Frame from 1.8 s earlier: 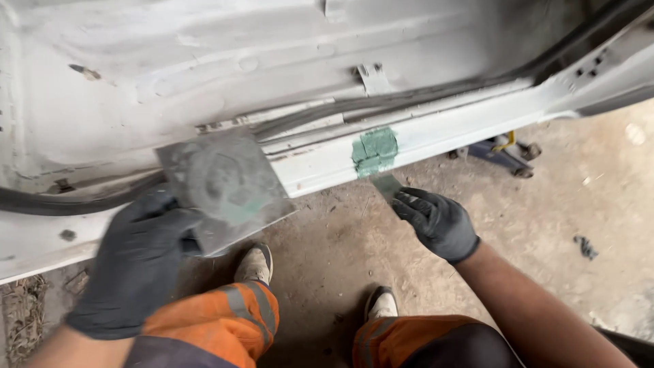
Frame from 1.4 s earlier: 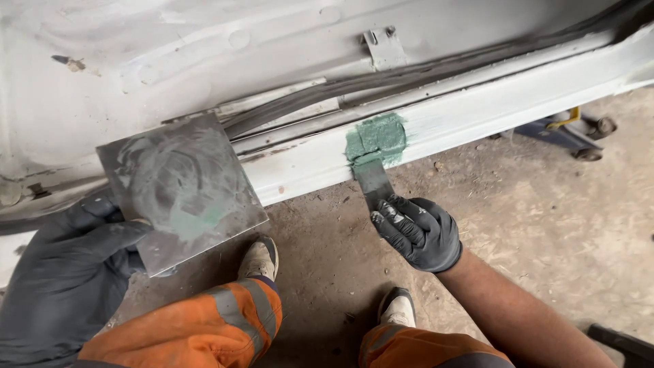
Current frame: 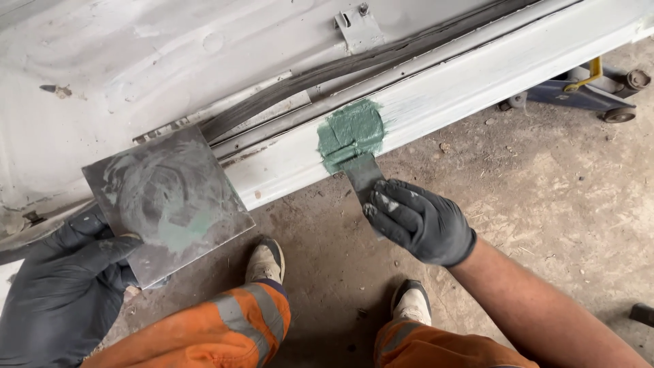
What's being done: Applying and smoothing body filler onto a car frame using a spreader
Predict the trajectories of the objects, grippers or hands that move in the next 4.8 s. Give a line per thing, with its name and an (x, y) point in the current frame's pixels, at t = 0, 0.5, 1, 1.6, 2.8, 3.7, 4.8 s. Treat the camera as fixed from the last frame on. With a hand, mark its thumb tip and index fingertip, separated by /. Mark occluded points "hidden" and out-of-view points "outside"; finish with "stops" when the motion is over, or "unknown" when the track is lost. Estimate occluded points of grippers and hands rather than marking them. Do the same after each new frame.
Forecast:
metal filler spreader: (367, 184) (371, 181) (347, 182) (376, 195) (390, 197) (382, 205) (351, 176)
left hand: (133, 243)/(116, 219) (133, 238)/(117, 218) (135, 242)/(131, 215) (135, 244)/(124, 219) (140, 245)/(134, 219) (128, 240)/(107, 223) (132, 240)/(118, 210)
right hand: (382, 213)/(365, 211) (386, 215)/(375, 202) (352, 217)/(345, 207) (384, 216)/(373, 217) (418, 221)/(406, 216) (390, 225)/(396, 189) (360, 180)/(362, 187)

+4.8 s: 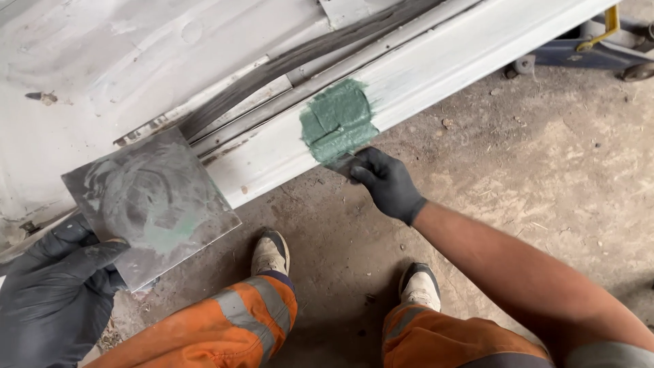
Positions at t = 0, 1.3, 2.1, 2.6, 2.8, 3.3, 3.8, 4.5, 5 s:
square metal mixing board: (152, 208) (127, 206) (133, 203) (112, 207) (101, 210) (91, 214) (86, 212) (93, 214) (122, 212)
metal filler spreader: (344, 167) (365, 140) (345, 157) (353, 153) (325, 175) (334, 171) (387, 143) (387, 151) (380, 151)
left hand: (124, 248)/(108, 220) (92, 247)/(75, 218) (95, 255)/(73, 227) (54, 274)/(46, 247) outside outside (10, 270)/(0, 246) (32, 268)/(21, 247) (52, 246)/(38, 221)
right hand: (354, 170)/(357, 177) (364, 143)/(366, 146) (353, 162)/(348, 163) (354, 169)/(341, 169) (330, 184)/(319, 186) (344, 174)/(341, 174) (418, 156)/(407, 152) (416, 143)/(408, 144) (409, 141)/(402, 144)

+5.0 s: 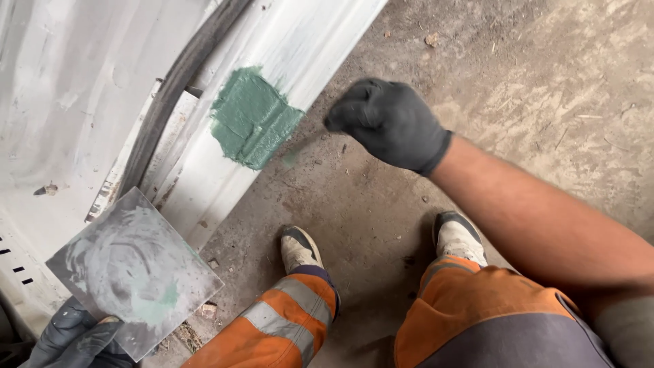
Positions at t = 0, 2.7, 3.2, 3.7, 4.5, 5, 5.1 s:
square metal mixing board: (135, 274) hidden hidden (128, 272) outside outside outside
metal filler spreader: (311, 140) (304, 85) (323, 74) (381, 84) (273, 126) (273, 129) (271, 140)
right hand: (338, 115)/(334, 121) (327, 72)/(345, 50) (343, 74)/(364, 58) (409, 119)/(414, 111) (283, 161)/(284, 171) (279, 167)/(282, 168) (274, 172)/(277, 175)

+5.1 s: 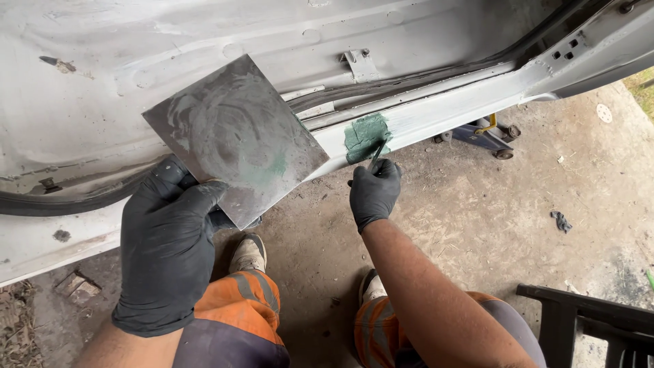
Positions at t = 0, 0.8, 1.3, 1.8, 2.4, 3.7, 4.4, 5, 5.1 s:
square metal mixing board: (237, 142) (233, 140) (235, 141) (239, 145) (252, 143) (240, 150) (236, 147) (247, 147) (255, 141)
metal filler spreader: (377, 154) (324, 167) (418, 157) (383, 152) (381, 142) (380, 135) (427, 129) (434, 129) (416, 136)
left hand: (218, 182)/(213, 172) (213, 181)/(205, 165) (214, 184)/(208, 168) (217, 184)/(215, 171) (232, 182)/(227, 152) (216, 189)/(209, 177) (214, 187)/(205, 164) (229, 182)/(220, 176) (235, 182)/(230, 167)
right hand: (358, 172)/(366, 174) (310, 195)/(320, 194) (425, 156)/(441, 152) (405, 152)/(405, 153) (390, 140)/(392, 137) (388, 132)/(393, 131) (430, 128)/(440, 131) (445, 129)/(446, 125) (419, 136)/(416, 129)

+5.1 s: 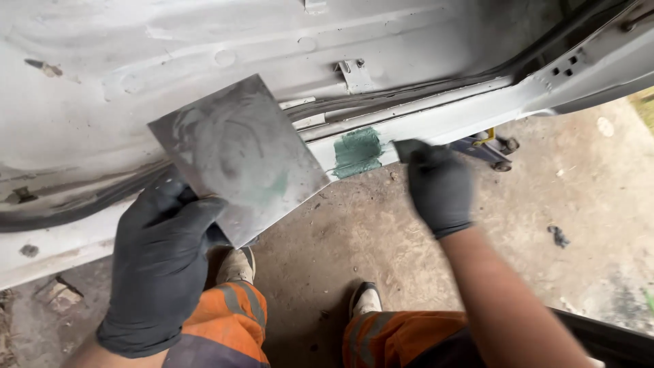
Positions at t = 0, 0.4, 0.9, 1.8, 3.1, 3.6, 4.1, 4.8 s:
square metal mixing board: (241, 158) (209, 164) (182, 165) (201, 168) (225, 174) (230, 176) (219, 179) (207, 175)
metal filler spreader: (412, 151) (332, 172) (354, 155) (387, 142) (423, 130) (436, 134) (329, 167) (411, 137)
left hand: (219, 201)/(213, 186) (186, 208)/(180, 195) (159, 219)/(164, 205) (171, 216)/(172, 205) (195, 209)/(187, 192) (201, 211)/(193, 197) (194, 221)/(191, 208) (181, 212)/(170, 192)
right hand: (415, 152)/(412, 144) (336, 178)/(339, 191) (355, 173)/(355, 152) (400, 138)/(400, 134) (432, 130)/(432, 126) (447, 133)/(446, 134) (330, 175)/(330, 171) (424, 134)/(426, 135)

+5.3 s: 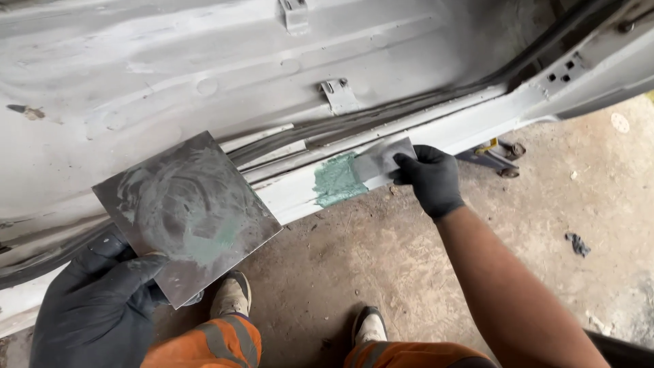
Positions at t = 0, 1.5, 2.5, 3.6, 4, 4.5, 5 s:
square metal mixing board: (188, 217) (203, 217) (170, 224) (135, 233) (141, 230) (153, 230) (150, 230)
metal filler spreader: (385, 159) (382, 159) (384, 170) (355, 171) (300, 192) (297, 194) (290, 194)
left hand: (159, 261)/(138, 235) (178, 271)/(172, 252) (147, 267)/(153, 243) (102, 283)/(99, 240) (109, 281)/(99, 235) (121, 277)/(98, 256) (115, 279)/(89, 247)
right hand: (400, 155)/(402, 154) (399, 157)/(401, 154) (397, 171)/(395, 176) (347, 191)/(356, 189) (308, 201)/(315, 217) (300, 200)/(308, 215) (281, 203)/(284, 210)

